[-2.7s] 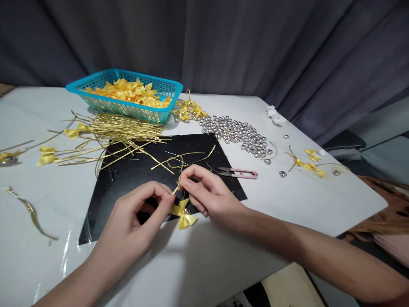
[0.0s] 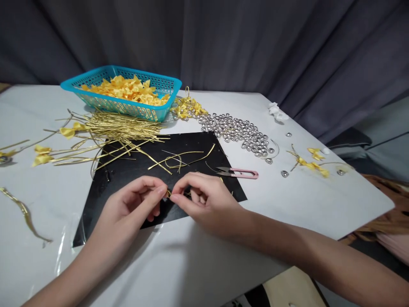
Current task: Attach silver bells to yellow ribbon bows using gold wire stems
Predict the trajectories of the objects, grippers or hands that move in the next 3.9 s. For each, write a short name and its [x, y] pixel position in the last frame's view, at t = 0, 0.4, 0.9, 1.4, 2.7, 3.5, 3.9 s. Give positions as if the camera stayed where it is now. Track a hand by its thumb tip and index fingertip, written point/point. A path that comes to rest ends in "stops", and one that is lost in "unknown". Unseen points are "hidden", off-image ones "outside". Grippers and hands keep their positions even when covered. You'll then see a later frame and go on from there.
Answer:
yellow ribbon bow with silver bell and gold cord: [187, 193] [185, 193] [180, 196] [183, 191] [191, 184] [192, 182] [183, 189]
left hand: [168, 187]/[165, 195] [163, 184]/[162, 191] [176, 192]/[170, 197] [165, 200]/[164, 191] [160, 198]/[154, 192] [163, 197]/[164, 191] [164, 192]/[159, 199]
right hand: [170, 198]/[174, 200] [168, 196]/[170, 188] [174, 181]/[175, 179] [173, 189]/[176, 190] [176, 192]/[175, 193] [179, 188]/[178, 191] [188, 185]/[181, 190]

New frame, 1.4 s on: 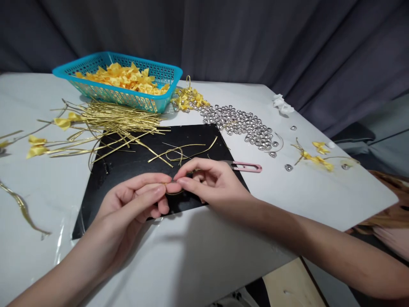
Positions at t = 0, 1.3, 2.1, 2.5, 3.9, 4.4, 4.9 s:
yellow ribbon bow with silver bell and gold cord: [185, 184] [193, 176] [195, 174] [185, 182] [180, 197] [203, 177] [208, 172]
left hand: [166, 192]/[165, 184] [161, 190]/[155, 185] [164, 190]/[165, 183] [165, 185]/[160, 192] [177, 194]/[174, 210] [173, 201]/[175, 205] [171, 193]/[168, 205]
right hand: [175, 182]/[178, 182] [178, 185]/[176, 186] [181, 180]/[180, 184] [190, 178]/[183, 183] [185, 193]/[179, 206] [180, 205]/[177, 217] [178, 191]/[172, 199]

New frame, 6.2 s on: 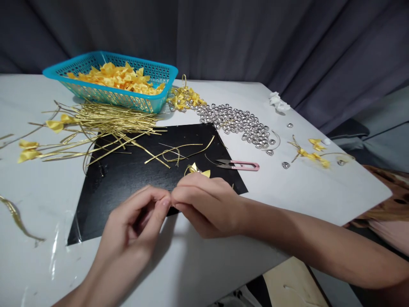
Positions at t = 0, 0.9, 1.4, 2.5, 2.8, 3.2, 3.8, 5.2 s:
yellow ribbon bow with silver bell and gold cord: [197, 171] [199, 175] [195, 175] [191, 168] [185, 169] [184, 163] stops
left hand: [173, 197]/[174, 212] [161, 219]/[173, 217] [154, 198]/[159, 200] [169, 186]/[164, 197] [165, 185]/[160, 197] [165, 187]/[160, 198] [167, 188]/[162, 197] [169, 190]/[167, 198]
right hand: [178, 202]/[170, 208] [172, 233]/[166, 219] [176, 184]/[182, 187] [172, 184]/[175, 189] [177, 183]/[175, 188] [184, 173]/[179, 182] [174, 175]/[177, 177] [177, 185]/[178, 183]

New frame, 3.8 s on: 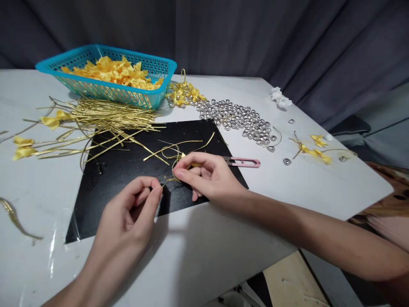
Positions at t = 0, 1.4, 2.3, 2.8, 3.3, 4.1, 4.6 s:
left hand: [167, 185]/[162, 195] [168, 187]/[166, 196] [178, 202]/[173, 214] [178, 200]/[171, 214] [163, 192]/[159, 203] [113, 164]/[110, 170] [118, 164]/[113, 175]
right hand: [173, 173]/[176, 174] [176, 183]/[177, 180] [186, 171]/[179, 181] [188, 164]/[186, 170] [187, 164]/[189, 168] [185, 173]/[188, 176] [167, 188]/[154, 189]

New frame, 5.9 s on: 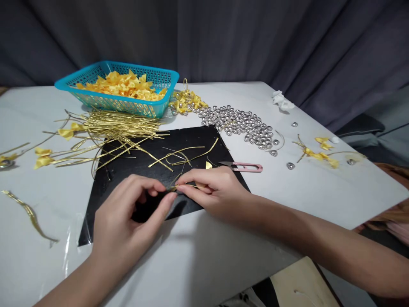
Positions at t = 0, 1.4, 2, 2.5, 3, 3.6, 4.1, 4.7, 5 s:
yellow ribbon bow with silver bell and gold cord: [206, 169] [196, 188] [201, 182] [203, 183] [207, 185] [213, 185] [209, 172] [218, 167] [207, 194]
left hand: [169, 191]/[162, 192] [170, 199]/[173, 200] [157, 189]/[158, 190] [151, 187]/[153, 191] [162, 200]/[160, 211] [169, 194]/[178, 200] [163, 184]/[160, 196] [166, 190]/[166, 178] [179, 206]/[187, 204]
right hand: [178, 187]/[176, 193] [182, 191]/[182, 200] [187, 186]/[189, 195] [198, 168]/[202, 175] [206, 161]/[213, 167] [210, 158]/[215, 166] [220, 143]/[225, 150] [205, 170]/[206, 175] [189, 203]/[188, 206]

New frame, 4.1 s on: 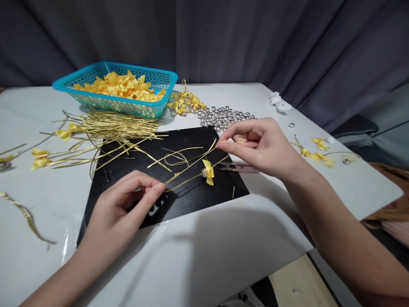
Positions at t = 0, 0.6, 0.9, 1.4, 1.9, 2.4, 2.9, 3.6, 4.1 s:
yellow ribbon bow with silver bell and gold cord: [208, 172] [217, 167] [206, 194] [213, 176] [204, 172] stops
left hand: [162, 185]/[159, 197] [165, 190]/[165, 178] [178, 207]/[186, 204] [166, 200]/[171, 204] [169, 190]/[175, 192] [175, 195]/[177, 191] [169, 194]/[168, 197] stops
right hand: [219, 143]/[223, 151] [203, 171]/[205, 175] [189, 203]/[187, 206] [213, 154]/[216, 161] [167, 215]/[180, 210] [169, 213]/[170, 213] [175, 199]/[173, 216] [179, 198]/[175, 213] [180, 196]/[175, 208]

